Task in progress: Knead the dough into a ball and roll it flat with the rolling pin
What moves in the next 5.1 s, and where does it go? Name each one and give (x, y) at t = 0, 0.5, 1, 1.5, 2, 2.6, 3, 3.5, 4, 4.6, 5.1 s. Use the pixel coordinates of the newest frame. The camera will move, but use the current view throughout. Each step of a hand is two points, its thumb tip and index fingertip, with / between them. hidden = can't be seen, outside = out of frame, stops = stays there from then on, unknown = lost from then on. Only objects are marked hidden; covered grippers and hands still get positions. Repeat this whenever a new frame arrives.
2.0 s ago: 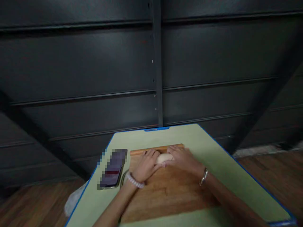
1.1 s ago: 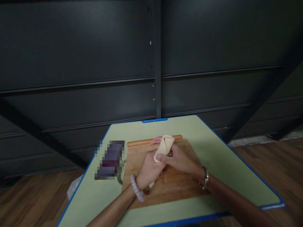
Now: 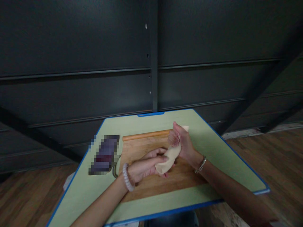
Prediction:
pale dough: (172, 154) (155, 132) (154, 146) (156, 171) (158, 156) (153, 158) (150, 154) (157, 136) (160, 136) (160, 136) (161, 133)
left hand: (168, 159)/(171, 153) (143, 132)/(144, 132) (142, 132)/(144, 133) (142, 135)/(141, 153) (148, 135)/(150, 147) (138, 137)/(133, 147) (141, 134)/(138, 140) (157, 141)/(150, 131) (153, 139)/(150, 135) (159, 145)/(156, 135) (148, 140)/(148, 134)
right hand: (173, 121)/(178, 136) (179, 118)/(168, 124) (170, 125)/(171, 135) (163, 132)/(168, 148) (173, 124)/(175, 135) (153, 147)/(154, 145) (156, 163)/(150, 154) (163, 132)/(159, 133) (169, 127)/(167, 127) (172, 124)/(170, 125) (177, 120)/(174, 120)

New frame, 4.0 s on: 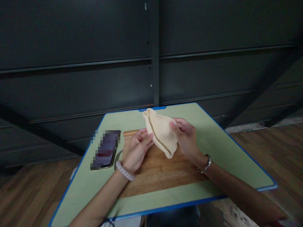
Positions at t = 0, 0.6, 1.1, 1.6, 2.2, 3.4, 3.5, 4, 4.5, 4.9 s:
pale dough: (162, 132) (162, 131) (163, 128) (159, 137) (156, 134) (156, 136) (157, 136) (157, 134) (158, 132) (164, 158)
left hand: (155, 135)/(152, 130) (161, 140)/(158, 131) (150, 136)/(150, 129) (155, 136)/(149, 134) (138, 126)/(141, 131) (145, 129)/(148, 126) (144, 128)/(148, 125) (140, 126)/(141, 127) (137, 127)/(143, 123) (159, 140)/(159, 142)
right hand: (172, 122)/(170, 122) (175, 119)/(173, 120) (180, 114)/(178, 114) unknown

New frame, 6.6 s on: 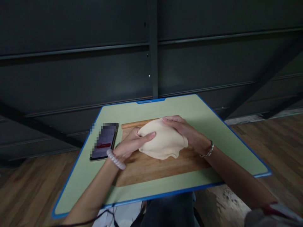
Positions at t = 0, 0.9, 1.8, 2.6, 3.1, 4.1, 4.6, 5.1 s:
pale dough: (162, 139) (154, 131) (154, 126) (154, 132) (158, 131) (157, 135) (161, 138) (161, 140)
left hand: (156, 136)/(158, 134) (157, 128)/(154, 119) (150, 123)/(147, 114) (149, 125)/(151, 118) (153, 134)/(151, 118) (140, 120)/(153, 116) (157, 131)/(160, 130) (154, 125)/(154, 131)
right hand: (162, 120)/(161, 126) (160, 123)/(158, 123) (168, 115)/(169, 120) (168, 113)/(167, 120) (175, 109)/(171, 116) (167, 119)/(162, 120) (166, 118)/(162, 119) (163, 123)/(157, 120)

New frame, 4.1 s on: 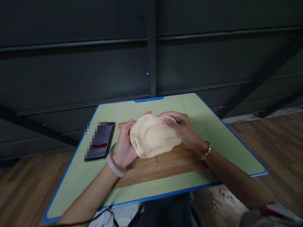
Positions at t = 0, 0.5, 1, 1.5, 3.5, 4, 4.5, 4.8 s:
pale dough: (154, 136) (158, 138) (158, 140) (150, 148) (164, 141) (166, 145) (165, 149) (164, 143)
left hand: (137, 119)/(150, 116) (154, 131)/(157, 130) (150, 125)/(151, 132) (134, 127)/(137, 125) (159, 135)/(161, 135) (159, 135)/(159, 136) (159, 134)/(161, 138) (163, 138)/(161, 135)
right hand: (165, 119)/(159, 119) (163, 118)/(160, 118) (160, 123)/(154, 120) (150, 140)/(144, 133) unknown

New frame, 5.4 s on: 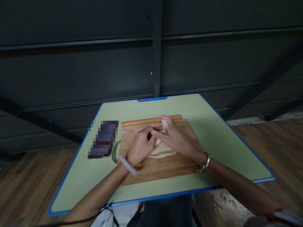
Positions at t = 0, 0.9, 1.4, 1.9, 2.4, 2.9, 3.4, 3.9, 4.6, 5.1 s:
pale dough: (162, 145) (168, 160) (161, 153) (157, 158) (143, 154) (143, 149) (148, 146) (154, 133) (158, 142) (146, 138)
left hand: (158, 134)/(159, 136) (152, 125)/(157, 133) (163, 130)/(169, 131) (167, 137)/(166, 131) (144, 126)/(141, 131) (142, 122)/(140, 130) (152, 126)/(144, 128) (146, 126)/(147, 121) (168, 146)/(164, 134) (144, 122)/(140, 134)
right hand: (154, 132)/(156, 119) (164, 130)/(158, 137) (168, 119)/(160, 129) (161, 128)/(150, 129) (148, 146)/(144, 130) (146, 165)/(144, 134) (155, 145)/(150, 136) (160, 131)/(154, 128) (160, 140)/(155, 141) (150, 146)/(152, 134)

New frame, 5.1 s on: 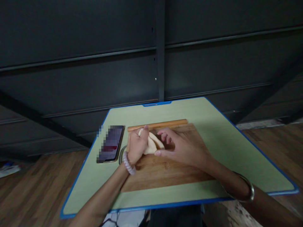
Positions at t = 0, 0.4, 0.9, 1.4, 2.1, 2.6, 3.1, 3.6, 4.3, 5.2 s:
pale dough: (152, 143) (152, 143) (162, 145) (153, 144) (153, 140) (156, 154) (172, 151) (158, 143) (154, 150) hidden
right hand: (156, 152)/(158, 139) (159, 149)/(161, 148) (160, 150)/(165, 141) (170, 132)/(170, 127) (170, 128)/(169, 130) (172, 127)/(170, 127) (174, 124)/(172, 124) (171, 126)/(169, 127) (143, 138)/(142, 140) unknown

